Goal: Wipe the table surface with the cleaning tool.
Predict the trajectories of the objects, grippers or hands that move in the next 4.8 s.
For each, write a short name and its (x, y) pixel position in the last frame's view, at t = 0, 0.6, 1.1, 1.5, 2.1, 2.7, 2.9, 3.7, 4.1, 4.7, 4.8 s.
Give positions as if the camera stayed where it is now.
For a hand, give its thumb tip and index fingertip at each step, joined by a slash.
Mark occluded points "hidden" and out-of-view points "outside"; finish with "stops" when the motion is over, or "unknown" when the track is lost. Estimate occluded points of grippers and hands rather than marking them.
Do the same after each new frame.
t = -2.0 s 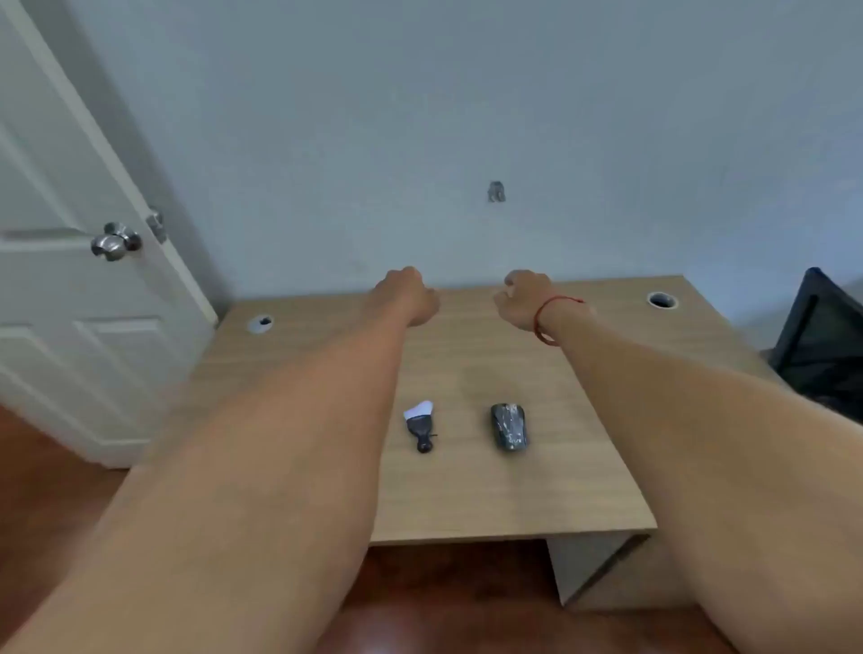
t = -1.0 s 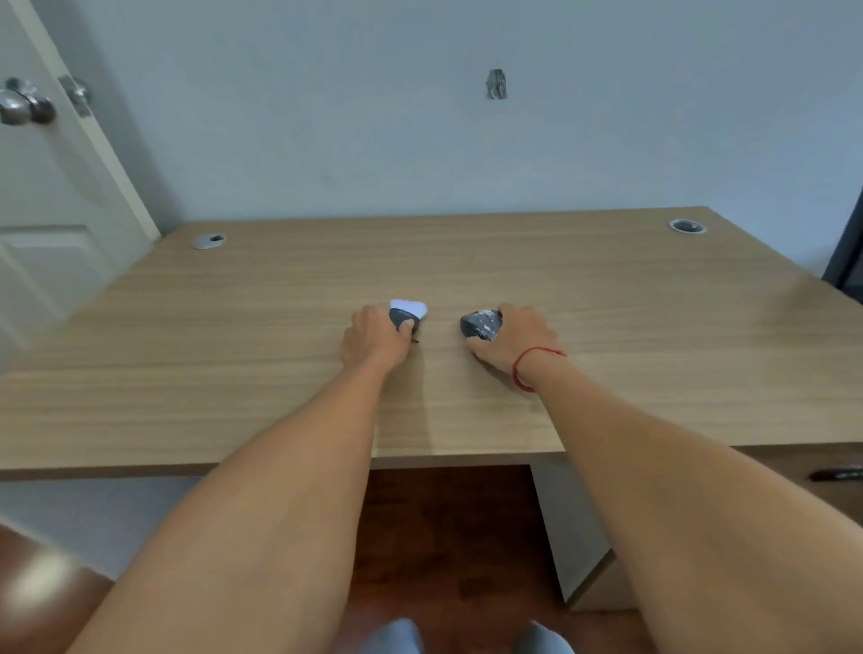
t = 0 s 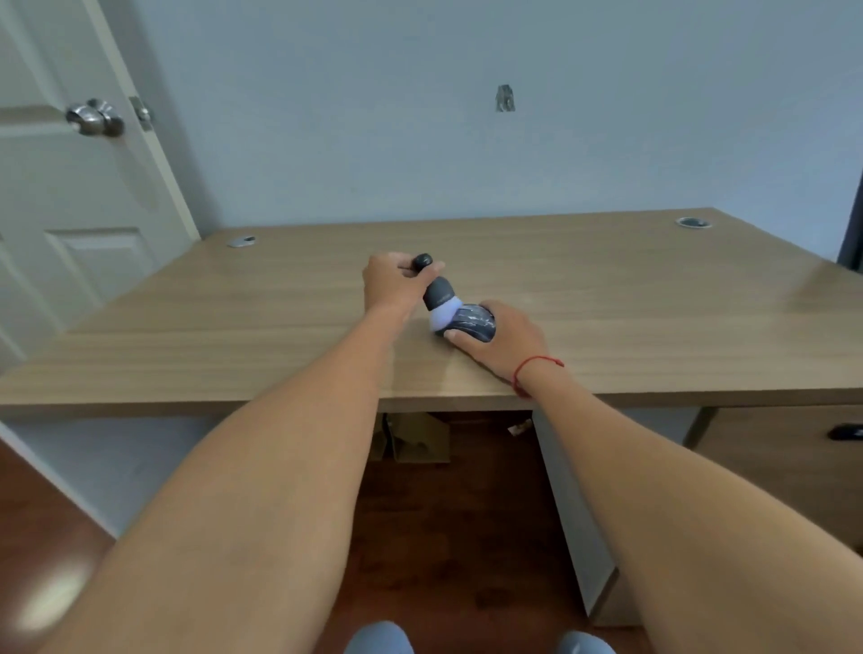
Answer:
black-handled brush with white bristles: (437, 291) (431, 299) (430, 297) (435, 296) (430, 292) (427, 306) (437, 296) (447, 301) (439, 301) (439, 302) (439, 290)
left hand: (442, 262)/(427, 275) (427, 275)/(415, 297) (423, 274)/(414, 292) (429, 274)/(420, 295) (417, 271)/(413, 285) (406, 284)/(403, 299) (418, 270)/(415, 284) (434, 278)/(425, 289) (425, 277)/(417, 288) (423, 278)/(418, 295) (425, 269)/(417, 278)
right hand: (445, 334)/(471, 316) (454, 333)/(473, 324) (461, 340)/(472, 317) (457, 337)/(470, 318) (451, 335)/(474, 318) (472, 310)/(476, 335) (481, 310)/(472, 316) (482, 304)/(480, 322) (482, 303)/(480, 315) (449, 327)/(483, 316) (456, 333)/(483, 316)

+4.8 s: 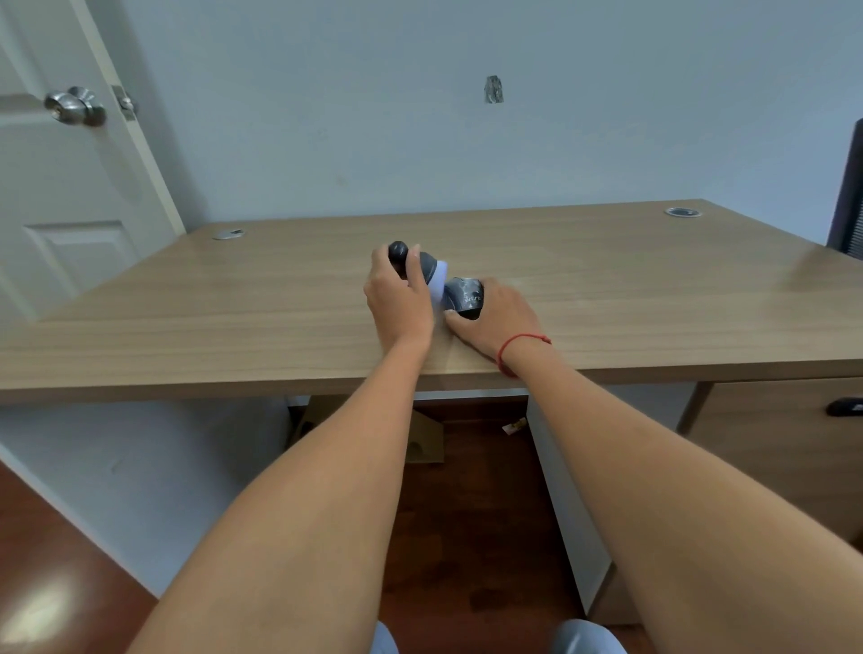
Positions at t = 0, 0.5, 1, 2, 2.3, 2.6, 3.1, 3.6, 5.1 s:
black-handled brush with white bristles: (426, 267) (424, 278) (409, 275) (424, 284) (439, 281) (443, 274) (440, 282) (449, 264) (429, 272)
left hand: (411, 245)/(404, 255) (410, 255)/(402, 261) (390, 251)/(386, 262) (414, 259)/(406, 265) (426, 257)/(420, 267) (432, 250)/(427, 250) (438, 259)/(434, 268) (441, 239)/(438, 255) (414, 249)/(411, 258)
right hand: (445, 313)/(472, 298) (454, 311)/(476, 281) (456, 311)/(476, 275) (448, 293)/(497, 278) (454, 300)/(482, 284) (437, 313)/(496, 262) (439, 309)/(488, 270) (434, 317)/(477, 302) (452, 319)/(468, 298)

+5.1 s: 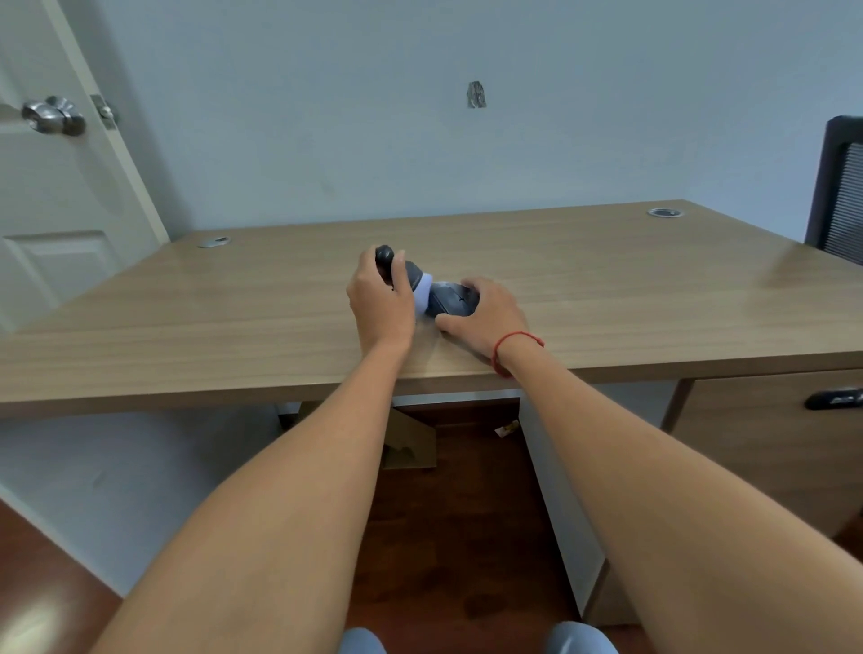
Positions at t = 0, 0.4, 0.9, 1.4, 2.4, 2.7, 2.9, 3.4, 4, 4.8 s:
black-handled brush with white bristles: (411, 275) (411, 273) (410, 272) (406, 281) (412, 272) (396, 270) (406, 277) (403, 283) (427, 274) (445, 271)
left hand: (395, 253)/(392, 262) (395, 252)/(389, 252) (393, 249)/(386, 249) (389, 258)/(382, 260) (397, 251)/(389, 246) (377, 251)/(372, 251) (388, 256)/(383, 254) (400, 261)/(395, 263) (416, 246)/(412, 252) (448, 241)/(441, 238)
right hand: (435, 322)/(452, 300) (425, 312)/(457, 286) (434, 303)/(458, 286) (448, 305)/(456, 273) (444, 279)/(453, 283) (440, 284)/(465, 264) (442, 288)/(455, 265) (417, 307)/(456, 299) (420, 306)/(468, 269) (420, 307)/(456, 276)

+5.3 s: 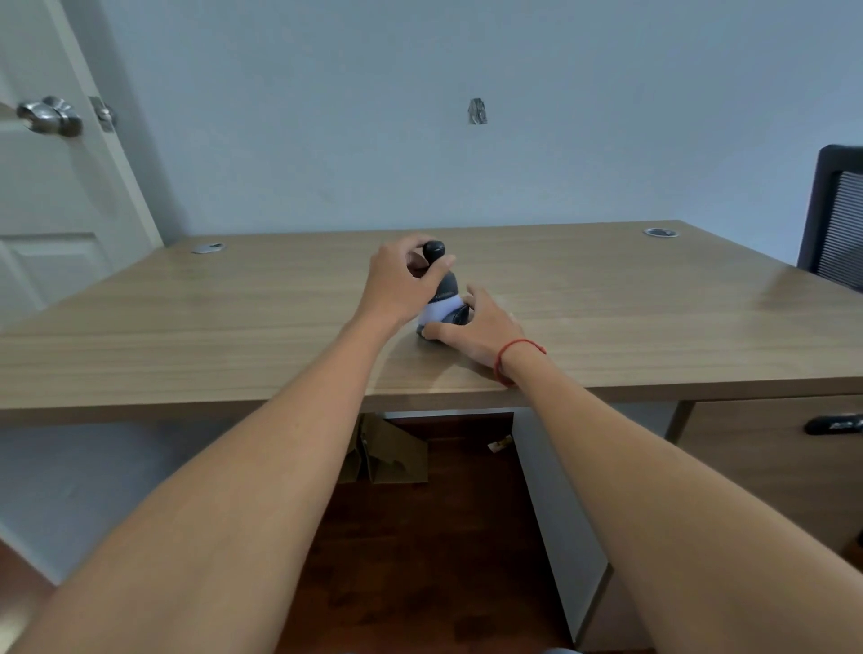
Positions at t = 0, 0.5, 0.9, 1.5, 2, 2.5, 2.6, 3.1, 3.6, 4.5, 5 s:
black-handled brush with white bristles: (444, 286) (445, 283) (439, 284) (409, 287) (407, 301) (408, 298) (410, 294) (407, 301) (431, 275) (422, 287) (411, 286)
left hand: (447, 258)/(440, 254) (452, 257)/(446, 251) (445, 257)/(438, 253) (391, 264)/(391, 283) (391, 273)/(392, 292) (389, 266)/(387, 295) (397, 266)/(391, 285) (396, 276)/(392, 291) (433, 250)/(425, 262) (417, 264)/(409, 279) (397, 260)/(392, 270)
right hand: (420, 324)/(468, 285) (420, 324)/(468, 283) (420, 326)/(464, 286) (426, 327)/(441, 297) (440, 306)/(438, 292) (440, 308)/(441, 291) (438, 309)/(444, 290) (427, 313)/(460, 290) (427, 332)/(452, 309) (428, 325)/(464, 306) (426, 325)/(461, 314)

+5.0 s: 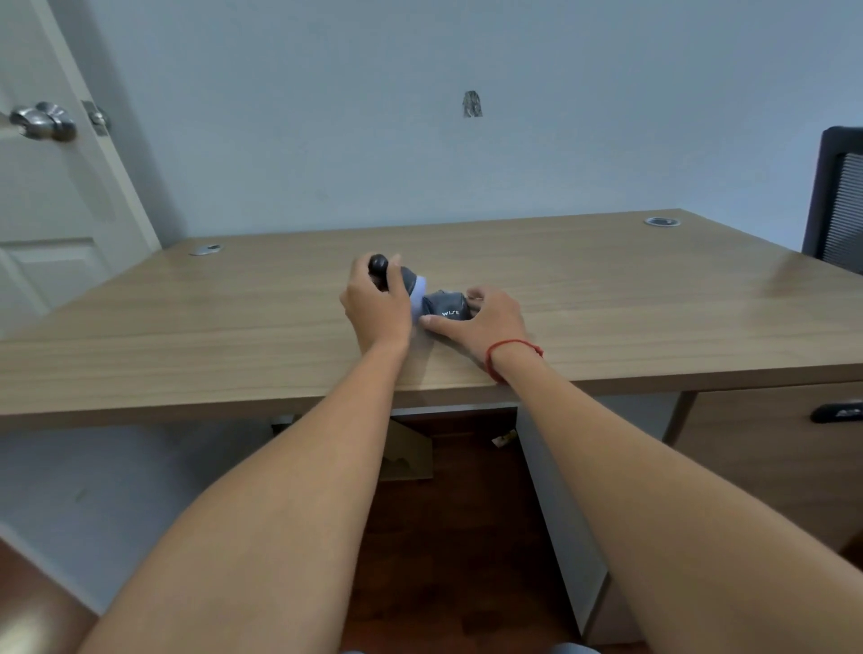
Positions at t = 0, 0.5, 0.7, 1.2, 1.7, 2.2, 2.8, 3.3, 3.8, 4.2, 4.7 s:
black-handled brush with white bristles: (406, 282) (427, 275) (411, 269) (407, 281) (402, 293) (429, 286) (419, 280) (436, 281) (419, 292) (414, 290) (432, 279)
left hand: (391, 256)/(387, 266) (418, 253)/(416, 260) (399, 251)/(398, 253) (402, 254)/(398, 257) (398, 269)/(394, 267) (427, 255)/(416, 270) (411, 251)/(405, 269) (427, 252)/(422, 253) (413, 271)/(410, 267) (414, 267)/(410, 273) (422, 250)/(418, 259)
right hand: (422, 321)/(458, 309) (433, 323)/(456, 302) (420, 322)/(452, 298) (443, 329)/(450, 292) (462, 328)/(457, 285) (422, 327)/(461, 304) (414, 325)/(455, 291) (412, 323)/(454, 309) (429, 327)/(454, 321) (437, 323)/(449, 298) (452, 324)/(445, 296)

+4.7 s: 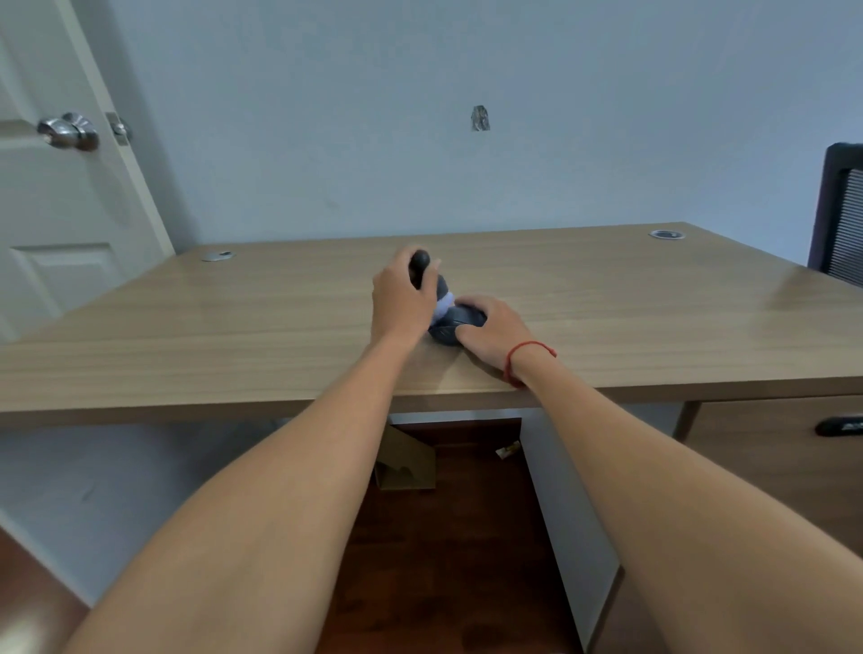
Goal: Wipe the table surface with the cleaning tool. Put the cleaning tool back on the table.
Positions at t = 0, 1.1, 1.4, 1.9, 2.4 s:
black-handled brush with white bristles: (438, 287) (440, 280) (449, 280) (456, 286) (417, 303)
left hand: (430, 259)/(425, 267) (448, 260)/(445, 256) (460, 271)/(457, 267) (469, 270)/(465, 264) (426, 311)/(430, 294)
right hand: (457, 332)/(451, 304) (436, 324)/(489, 279) (437, 326)/(487, 278) (436, 326)/(488, 279) (432, 327)/(472, 294)

